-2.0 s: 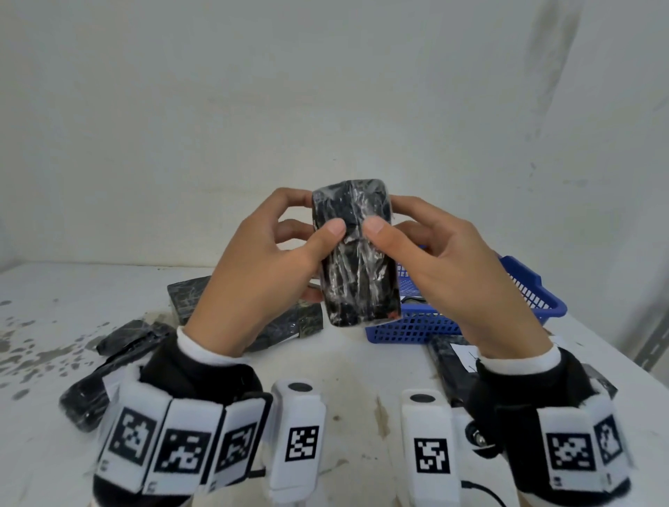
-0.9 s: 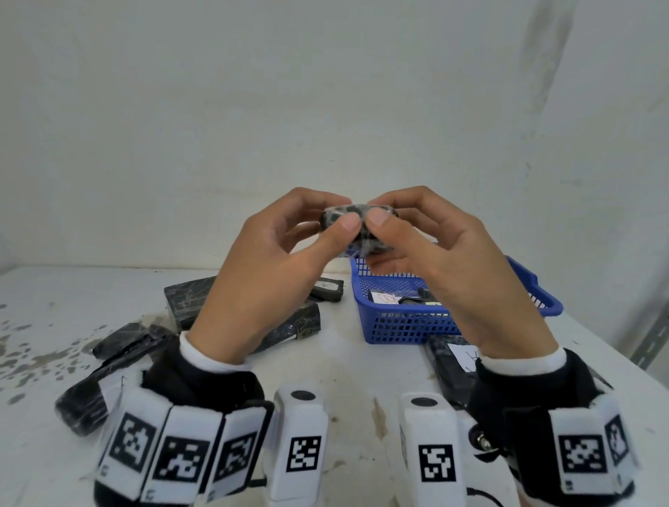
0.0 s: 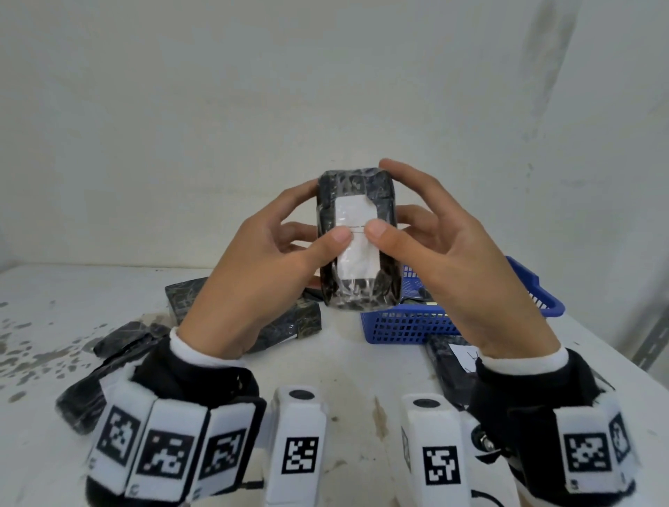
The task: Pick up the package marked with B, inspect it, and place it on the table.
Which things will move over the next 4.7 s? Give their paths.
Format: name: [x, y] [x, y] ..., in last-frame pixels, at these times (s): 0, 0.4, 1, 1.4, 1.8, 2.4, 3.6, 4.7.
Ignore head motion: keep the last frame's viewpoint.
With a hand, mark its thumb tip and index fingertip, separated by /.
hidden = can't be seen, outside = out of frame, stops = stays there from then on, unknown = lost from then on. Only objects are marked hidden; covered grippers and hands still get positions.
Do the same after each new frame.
small black package marked B: [359, 238] [362, 256] [355, 236] [361, 232] [378, 218] [372, 209] [359, 228] [458, 300]
left hand: [351, 226]/[337, 174] [353, 219]/[340, 190] [351, 206]/[351, 199] [382, 217]/[369, 178] [362, 246]/[339, 187] [346, 213]/[323, 167] [326, 187]/[335, 208] [424, 298]/[388, 246]
right hand: [369, 227]/[377, 162] [373, 217]/[376, 183] [377, 213]/[364, 201] [393, 200]/[388, 211] [407, 204]/[410, 176] [387, 230]/[400, 171] [390, 204]/[379, 204] [460, 273]/[431, 284]

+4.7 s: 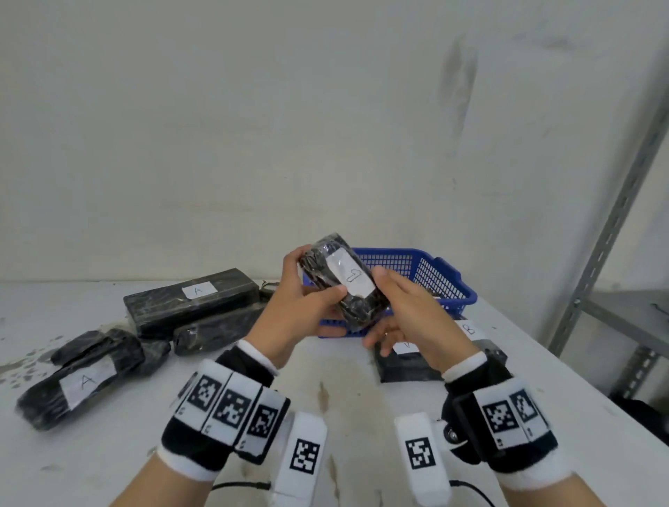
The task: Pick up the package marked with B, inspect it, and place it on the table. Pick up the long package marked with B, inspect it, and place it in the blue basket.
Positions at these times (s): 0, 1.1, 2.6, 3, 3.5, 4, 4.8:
small black package marked B: [344, 280] [369, 361] [345, 349] stops
long black package marked B: [219, 329] [219, 329] [235, 283] [277, 240] [287, 228] [289, 225] [285, 223]
left hand: [345, 288]/[319, 248] [345, 347]/[339, 354] [213, 276]/[207, 269] [235, 247]/[231, 210] [243, 221]/[239, 202] [268, 228]/[245, 208] [265, 208]/[245, 204]
right hand: [374, 268]/[355, 279] [445, 340]/[446, 322] [300, 288]/[311, 273] [326, 235]/[322, 215] [338, 223]/[330, 214] [323, 230]/[329, 215] [318, 216]/[325, 206]

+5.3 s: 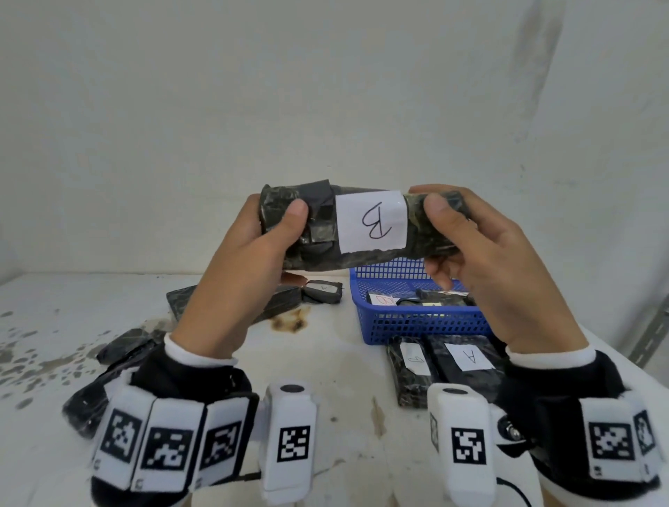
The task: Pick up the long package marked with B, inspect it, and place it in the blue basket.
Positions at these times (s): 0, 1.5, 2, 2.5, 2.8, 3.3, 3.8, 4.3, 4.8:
left hand: [297, 196]/[310, 195] [338, 209]/[307, 201] [321, 209]/[296, 198] [315, 208]/[310, 209] [343, 222]/[310, 201] [331, 200]/[294, 188] [302, 201]/[307, 198] [351, 225]/[317, 209] [326, 188]/[312, 205]
right hand: [429, 190]/[406, 197] [398, 211]/[407, 202] [392, 216]/[401, 185] [412, 207]/[405, 209] [392, 219]/[408, 202] [383, 220]/[423, 152] [418, 202]/[419, 174] [388, 217]/[417, 193] [383, 227]/[411, 176]

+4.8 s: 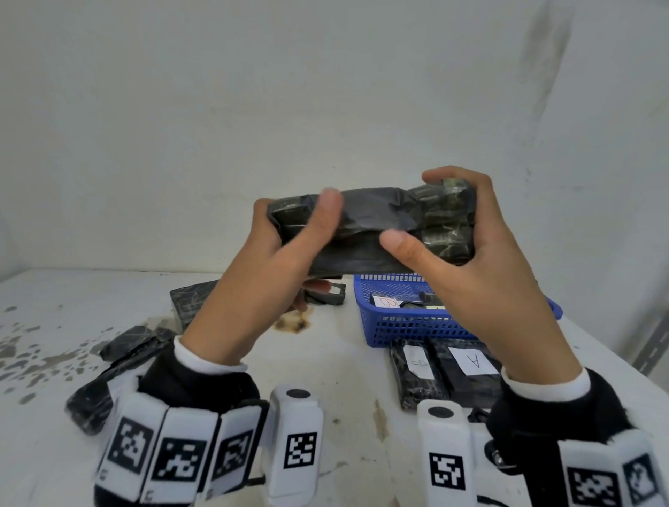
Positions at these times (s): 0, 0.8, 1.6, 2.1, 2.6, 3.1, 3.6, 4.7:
left hand: [336, 188]/[320, 205] [318, 217]/[315, 206] [346, 223]/[304, 182] [348, 218]/[310, 193] [342, 229]/[300, 183] [310, 199]/[291, 175] [351, 216]/[280, 185] [349, 194]/[314, 200]
right hand: [393, 229]/[421, 178] [420, 209]/[428, 170] [393, 228]/[423, 168] [399, 220]/[424, 170] [394, 222]/[464, 132] [434, 196]/[422, 177] [394, 222]/[414, 200] [405, 217]/[420, 181]

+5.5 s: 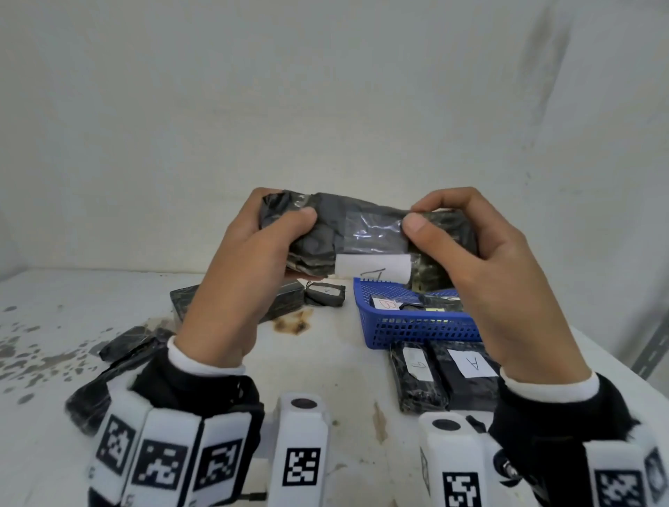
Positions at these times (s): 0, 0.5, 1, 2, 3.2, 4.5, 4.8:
long black package marked B: [368, 238] [376, 244] [381, 260] [377, 241] [368, 233] [364, 267] [365, 241]
left hand: [311, 210]/[317, 209] [364, 251]/[343, 215] [387, 259]/[362, 207] [381, 212]/[368, 230] [364, 229]/[357, 212] [358, 224]/[359, 220] [364, 219]/[368, 217]
right hand: [410, 218]/[410, 216] [411, 227]/[405, 232] [417, 219]/[387, 211] [399, 239]/[384, 241] [372, 238]/[370, 215] [376, 232]/[370, 202] [379, 235]/[375, 201]

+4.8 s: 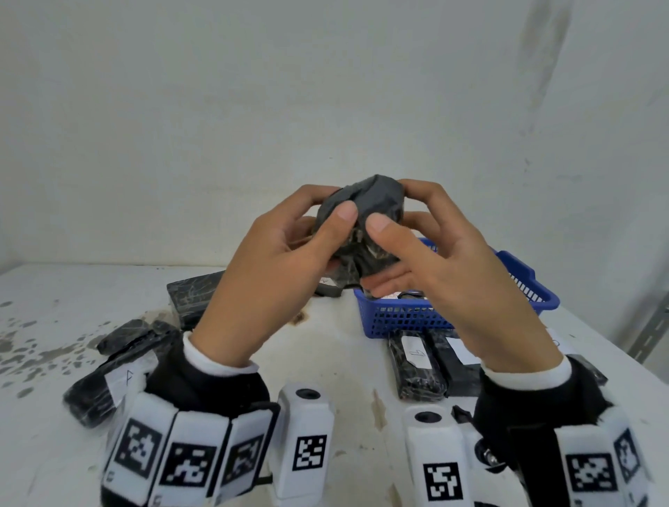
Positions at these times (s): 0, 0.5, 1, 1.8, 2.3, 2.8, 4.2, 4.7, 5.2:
long black package marked B: [361, 228] [369, 224] [350, 222] [362, 218] [366, 237] [363, 246] [391, 193] [346, 204] [361, 215]
left hand: [359, 205]/[364, 203] [360, 202]/[361, 230] [344, 229]/[317, 187] [356, 220]/[338, 175] [357, 224]/[345, 192] [356, 211]/[361, 203] [347, 200]/[318, 182] [320, 196]/[282, 189] [334, 213]/[313, 192]
right hand: [374, 220]/[371, 187] [379, 217]/[371, 198] [353, 244]/[397, 150] [377, 222]/[364, 193] [390, 212]/[365, 219] [381, 213]/[367, 206] [477, 167]/[413, 180] [423, 191]/[428, 144] [407, 210]/[426, 166]

